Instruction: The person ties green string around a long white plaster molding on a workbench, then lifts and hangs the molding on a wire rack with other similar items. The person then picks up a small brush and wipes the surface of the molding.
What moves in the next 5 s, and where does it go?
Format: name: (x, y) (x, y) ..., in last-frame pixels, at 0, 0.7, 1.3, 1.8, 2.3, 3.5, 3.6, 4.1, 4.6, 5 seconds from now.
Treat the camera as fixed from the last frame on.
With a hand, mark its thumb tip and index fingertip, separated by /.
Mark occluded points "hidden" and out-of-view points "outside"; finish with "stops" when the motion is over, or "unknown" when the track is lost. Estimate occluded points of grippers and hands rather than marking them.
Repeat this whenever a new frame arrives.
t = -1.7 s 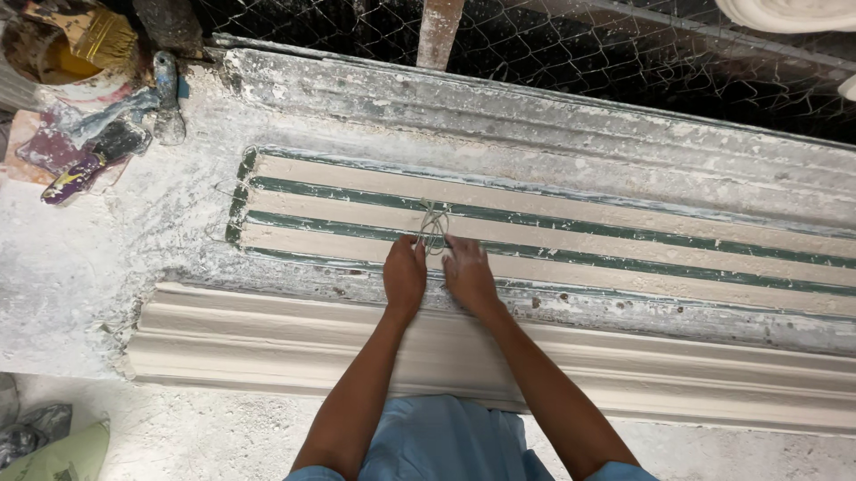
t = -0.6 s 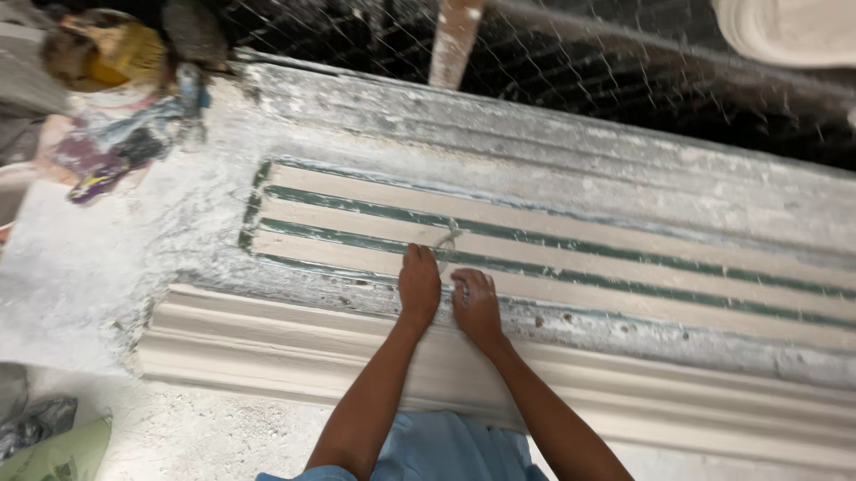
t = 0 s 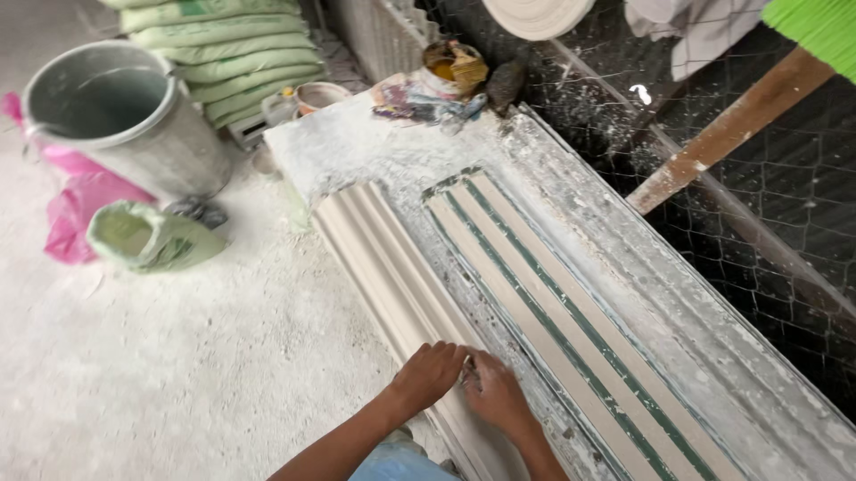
bundle of green string loops: (468, 370) (391, 466) outside outside outside outside outside outside outside outside
left hand: (455, 369)/(459, 357) (375, 460)/(381, 450) outside outside outside unknown
right hand: (469, 376)/(467, 348) (403, 460)/(406, 465) outside outside outside outside outside outside outside outside

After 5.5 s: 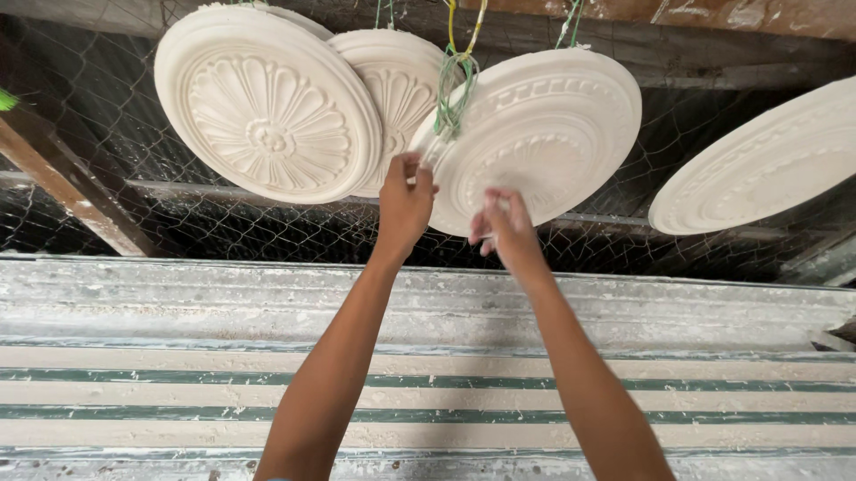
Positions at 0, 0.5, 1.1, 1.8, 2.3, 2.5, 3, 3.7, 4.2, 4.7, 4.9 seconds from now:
round plaster medallion with notched border: (527, 147) (517, 146) (516, 155) (510, 160) (529, 163) (522, 150) stops
left hand: (426, 165)/(422, 156) (429, 182)/(406, 174) (419, 187)/(413, 193) (412, 178)/(407, 188) (421, 187)/(416, 195) (424, 184)/(415, 194) (413, 234)/(399, 236) (406, 195)/(395, 182) (385, 373)/(380, 363) outside outside
right hand: (487, 201)/(483, 199) (600, 103)/(604, 86) (576, 6)/(581, 15) (577, 6)/(608, 10) (569, 35)/(589, 49) (535, 94)/(547, 78) (449, 82)/(461, 45) (460, 95)/(459, 81) (481, 318)/(465, 310) outside outside

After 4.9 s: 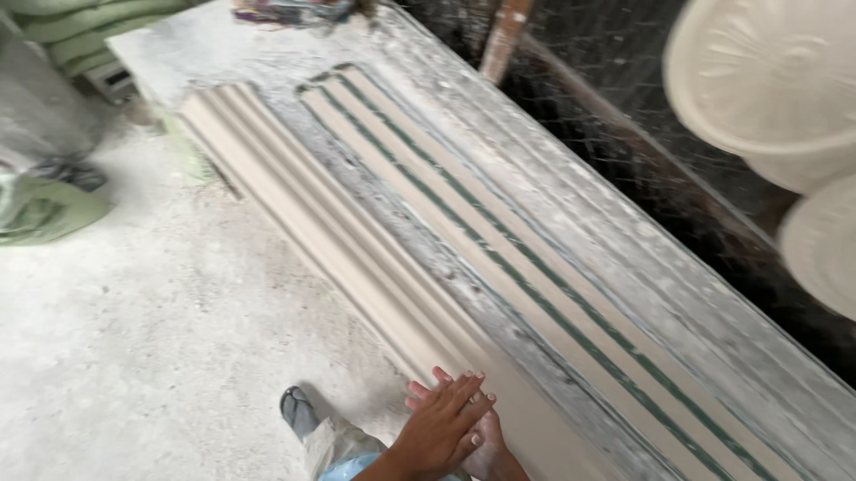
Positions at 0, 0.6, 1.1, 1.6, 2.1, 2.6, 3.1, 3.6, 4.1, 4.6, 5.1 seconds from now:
putty scraper with purple handle: (272, 15) (272, 15) (272, 15) (272, 15) (211, 47) (167, 71) (151, 73) (258, 101) (260, 100) (247, 90) (257, 84)
left hand: (477, 434)/(488, 398) (270, 292)/(269, 255) (187, 185)/(195, 175) (274, 52)/(274, 34) (212, 79)/(214, 70) (184, 103)/(193, 106) (160, 110)/(161, 118) (252, 128)/(256, 119) (261, 137)/(265, 128) (250, 130)/(256, 118) (249, 119)/(264, 112)
right hand: (481, 385)/(435, 374) (290, 267)/(261, 276) (301, 175)/(294, 172) (288, 191)/(295, 186) (238, 147)/(242, 141) (214, 124)/(219, 120) (210, 131)/(220, 131) (266, 142)/(282, 129) (275, 134)/(283, 134) (261, 125)/(270, 123) (256, 198)/(291, 179)

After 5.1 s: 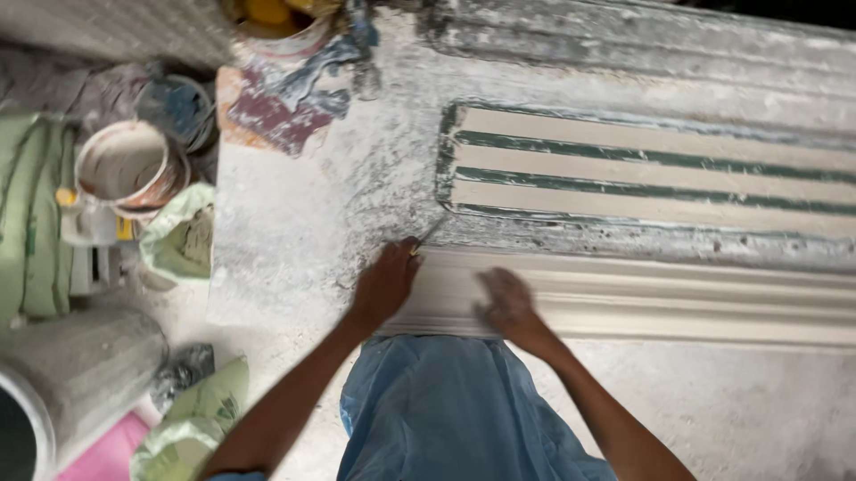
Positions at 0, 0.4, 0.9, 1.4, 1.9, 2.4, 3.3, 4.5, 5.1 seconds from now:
putty scraper with purple handle: (423, 238) (372, 236) (464, 235) (567, 242) (639, 247) (654, 239) (638, 250) (833, 261) outside
left hand: (413, 262)/(411, 238) (337, 235)/(374, 230) (427, 225)/(452, 227) (537, 236)/(544, 233) (600, 239)/(607, 235) (598, 220)/(615, 215) (583, 238)/(610, 242) (769, 245)/(780, 247) (835, 249)/(848, 251)
right hand: (485, 317)/(491, 273) (569, 320)/(625, 299) (564, 321)/(619, 301) (558, 320)/(612, 301) (550, 316)/(603, 297) (567, 327)/(589, 305) (667, 325)/(728, 308) (784, 338)/(838, 329) (807, 327)/(834, 316)

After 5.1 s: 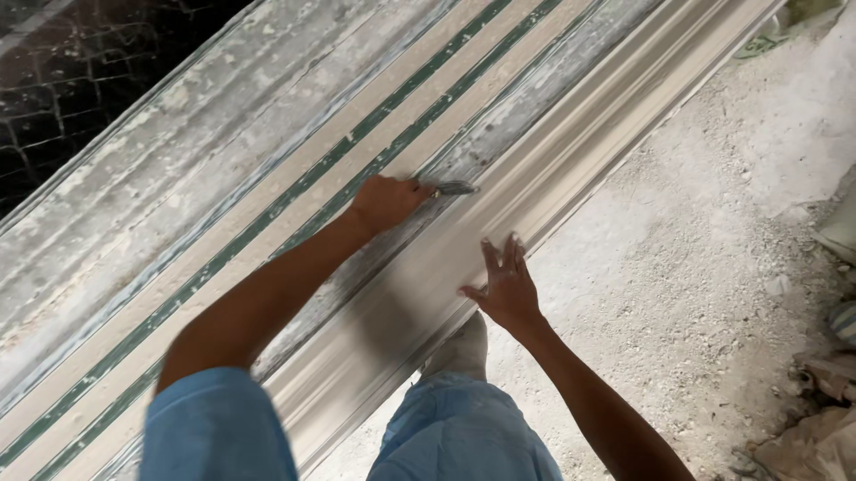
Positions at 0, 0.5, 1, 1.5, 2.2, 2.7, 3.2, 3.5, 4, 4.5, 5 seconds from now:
putty scraper with purple handle: (440, 188) (502, 149) (519, 131) (559, 84) (607, 48) outside outside outside outside outside outside
left hand: (412, 203)/(428, 189) (463, 174)/(482, 158) (485, 145)/(506, 131) (538, 94)/(554, 85) (581, 67)/(593, 50) (652, 11)/outside outside outside outside outside outside
right hand: (464, 284)/(491, 237) (542, 200)/(563, 163) (572, 174)/(585, 142) (662, 98)/(683, 49) (662, 108)/(669, 47) (681, 89)/(694, 39) outside outside outside outside outside

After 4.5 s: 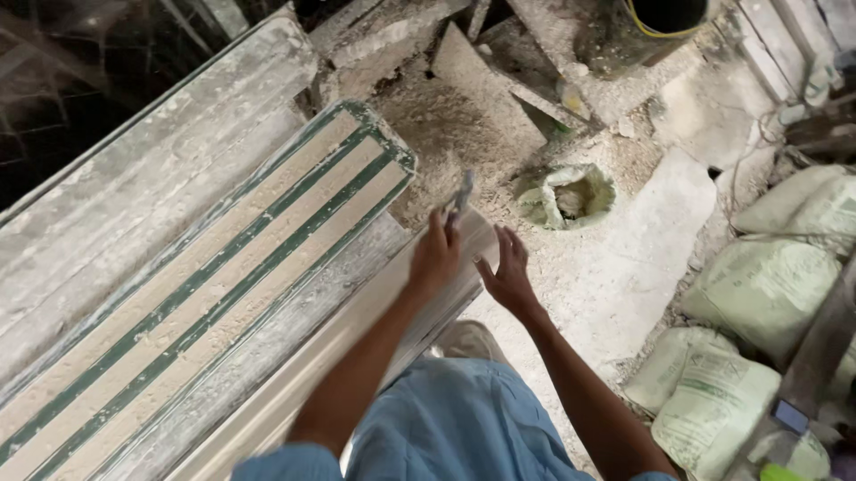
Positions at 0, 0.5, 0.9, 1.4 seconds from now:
putty scraper with purple handle: (459, 203) (525, 256) (522, 239) (545, 237)
left hand: (456, 229)/(447, 215) (442, 264)/(435, 247) (424, 259)/(408, 244) (427, 258)/(404, 240)
right hand: (472, 264)/(495, 228) (546, 277)/(534, 260) (536, 248)/(525, 236) (555, 245)/(546, 235)

